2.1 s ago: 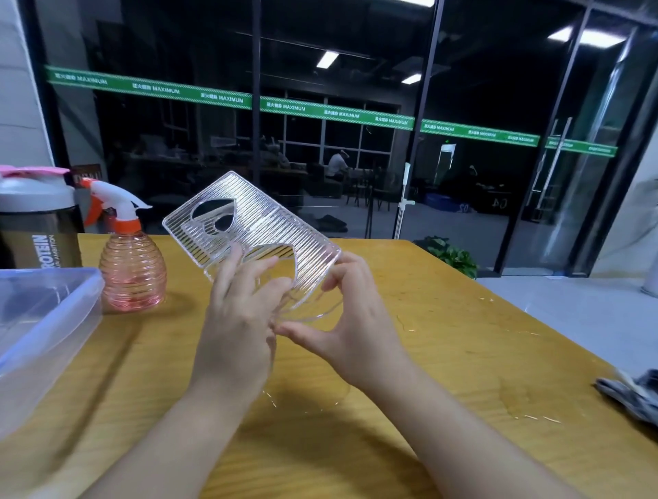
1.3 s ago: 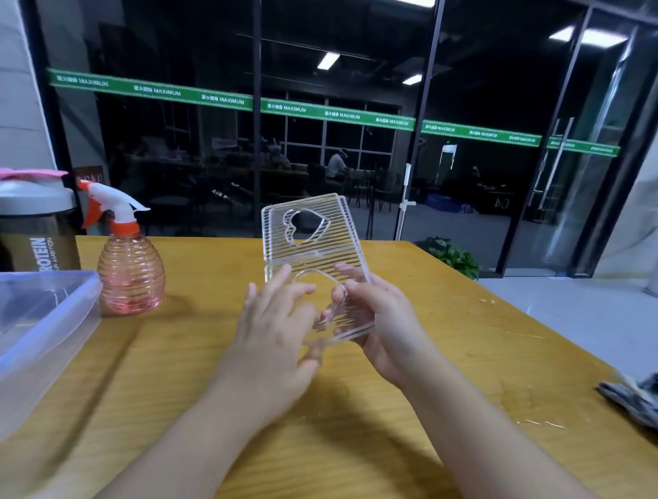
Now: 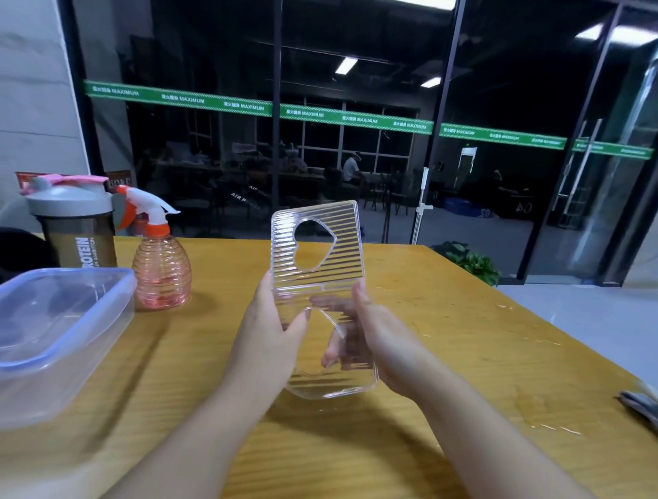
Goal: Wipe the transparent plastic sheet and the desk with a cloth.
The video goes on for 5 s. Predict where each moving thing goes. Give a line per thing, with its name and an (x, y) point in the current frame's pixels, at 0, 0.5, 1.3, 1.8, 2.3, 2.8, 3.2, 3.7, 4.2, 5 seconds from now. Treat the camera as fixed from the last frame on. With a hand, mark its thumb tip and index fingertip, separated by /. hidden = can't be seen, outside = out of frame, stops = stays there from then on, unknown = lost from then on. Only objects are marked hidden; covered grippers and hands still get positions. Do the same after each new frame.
transparent ribbed plastic sheet with heart cutouts: (323, 297) (218, 301) (20, 317) (18, 314) (32, 311) stops
gray striped cloth: (644, 405) (644, 405) (644, 405) (644, 405) (644, 405) (644, 405) (644, 405) outside outside outside
left hand: (308, 306)/(285, 264) (210, 310)/(196, 285) (12, 318)/outside outside (132, 252)/(134, 232) (322, 289)/(313, 269) (398, 377)/(404, 353) (386, 373)/(395, 359) (376, 385)/(392, 365) (393, 380)/(403, 363)
right hand: (356, 279)/(304, 305) (226, 304)/(229, 318) (60, 319)/(62, 323) (61, 338)/(81, 305) (173, 304)/(173, 281) (344, 282)/(356, 261) (448, 302)/(459, 278) outside outside (655, 379)/(651, 384)

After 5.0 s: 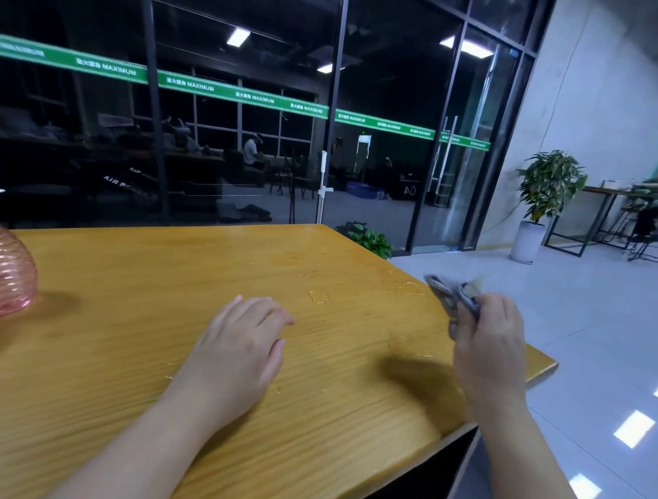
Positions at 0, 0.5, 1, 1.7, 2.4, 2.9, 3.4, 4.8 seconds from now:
gray striped cloth: (459, 300) (231, 272) (114, 281) (212, 238) (275, 278) (268, 334) (256, 337) (154, 371)
left hand: (281, 342)/(291, 326) (235, 279)/(230, 261) (191, 208)/(181, 211) (194, 187)/(205, 216) (161, 263)/(164, 260) (154, 319)/(161, 323) (110, 310)/(117, 320) (132, 327)/(142, 329)
right hand: (466, 302)/(466, 308) (278, 264)/(278, 272) (196, 221)/(168, 246) (297, 195)/(223, 220) (316, 221)/(293, 247) (271, 326)/(284, 335) (222, 332)/(245, 311) (170, 398)/(145, 368)

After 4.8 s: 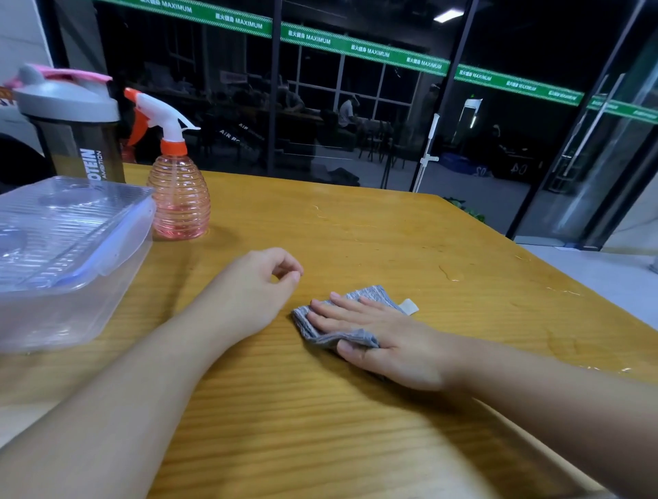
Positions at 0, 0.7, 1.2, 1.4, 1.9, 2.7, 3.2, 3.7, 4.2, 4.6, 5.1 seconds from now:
gray striped cloth: (347, 319) (375, 259) (361, 256) (363, 288) (397, 275) (313, 283) (347, 310) (462, 339) (578, 388) outside (634, 354)
left hand: (297, 270)/(305, 273) (289, 257)/(300, 253) (297, 261)/(308, 256) (301, 268)/(310, 261) (306, 265)/(314, 259) (287, 228)/(284, 238) (323, 251)/(319, 238) (460, 277)/(449, 268) (458, 306)/(454, 301) (462, 311)/(461, 307) (461, 314)/(460, 309)
right hand: (334, 345)/(307, 311) (342, 255)/(347, 242) (333, 261)/(325, 245) (346, 306)/(325, 278) (374, 282)/(359, 265) (255, 300)/(249, 264) (311, 337)/(295, 298) (427, 362)/(406, 317) (574, 347)/(544, 391) outside (600, 331)/(581, 317)

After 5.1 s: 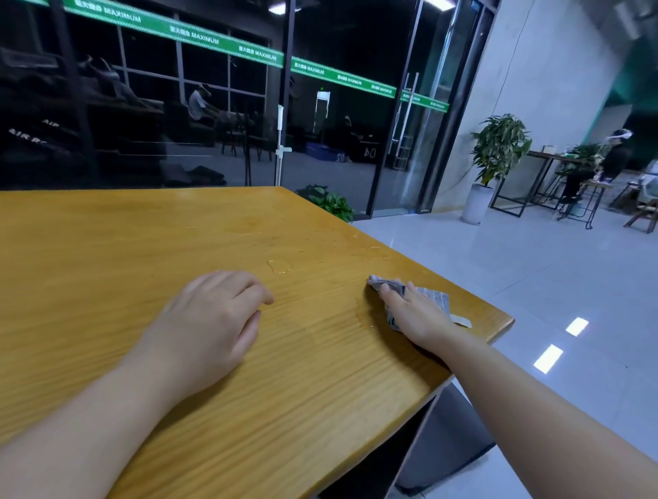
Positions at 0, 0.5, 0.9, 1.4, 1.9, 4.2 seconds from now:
gray striped cloth: (413, 300) (357, 300) (318, 295) (368, 298) (354, 284) (374, 251)
left hand: (256, 314)/(264, 307) (258, 315)/(264, 309) (255, 315)/(266, 307) (248, 330)/(261, 305) (255, 312)/(263, 287) (261, 300)/(264, 277)
right hand: (388, 289)/(381, 279) (328, 295)/(336, 277) (287, 299)/(289, 278) (346, 311)/(334, 287) (324, 291)/(319, 270) (363, 235)/(366, 252)

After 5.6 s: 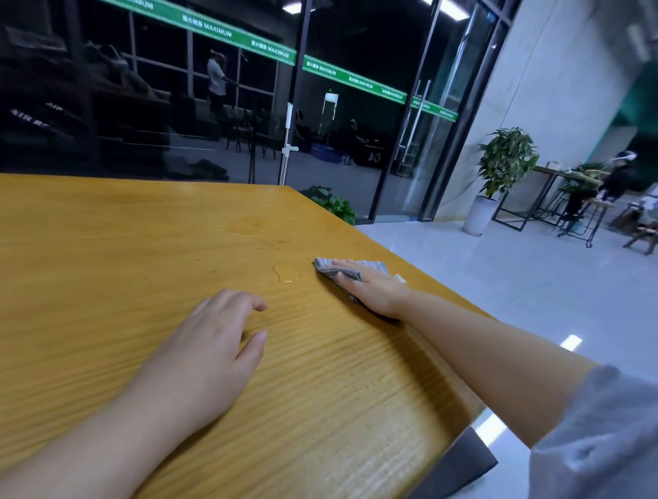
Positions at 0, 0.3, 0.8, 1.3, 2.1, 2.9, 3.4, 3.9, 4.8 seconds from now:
gray striped cloth: (352, 274) (358, 300) (388, 265) (337, 264) (269, 268) (402, 283) (369, 255) (258, 260) (155, 345)
left hand: (270, 317)/(275, 288) (269, 322)/(275, 294) (276, 320)/(281, 303) (273, 316)/(275, 315) (276, 327)/(277, 323) (274, 329)/(276, 323) (264, 311)/(267, 313) (209, 284)/(220, 287) (90, 225)/(66, 291)
right hand: (335, 273)/(329, 260) (352, 309)/(331, 294) (368, 257)/(373, 255) (308, 260)/(316, 249) (243, 274)/(241, 258) (389, 291)/(377, 275) (339, 252)/(345, 247) (224, 267)/(227, 252) (100, 396)/(78, 351)

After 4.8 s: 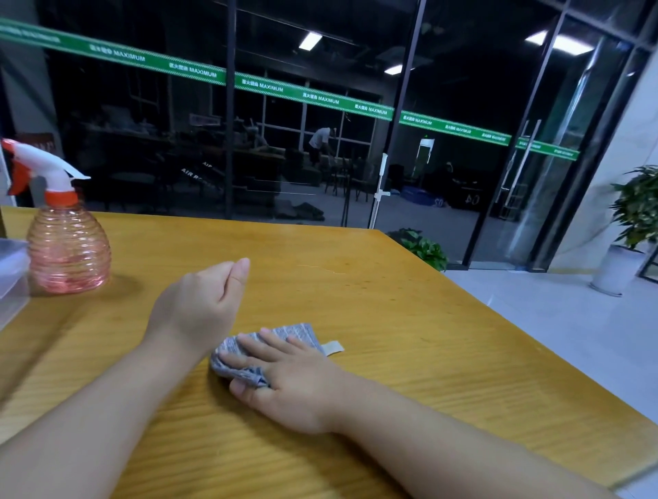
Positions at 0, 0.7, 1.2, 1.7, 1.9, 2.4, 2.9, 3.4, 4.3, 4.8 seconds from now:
gray striped cloth: (267, 352) (446, 323) (360, 361) (389, 309) (394, 302) (391, 289) (392, 280) (380, 269) (341, 259) (318, 260)
left hand: (243, 258)/(223, 301) (262, 296)/(245, 314) (272, 301)/(280, 291) (236, 322)/(241, 316) (242, 306)/(241, 307) (238, 308)/(232, 308) (229, 330)/(216, 333) (233, 319)/(217, 337) stops
right hand: (231, 382)/(220, 347) (415, 326)/(412, 308) (328, 376)/(313, 343) (363, 307)/(359, 297) (365, 298)/(366, 288) (364, 290)/(367, 278) (365, 274)/(379, 270) (360, 256)/(375, 263) (323, 248)/(338, 251) (299, 249)/(313, 250)

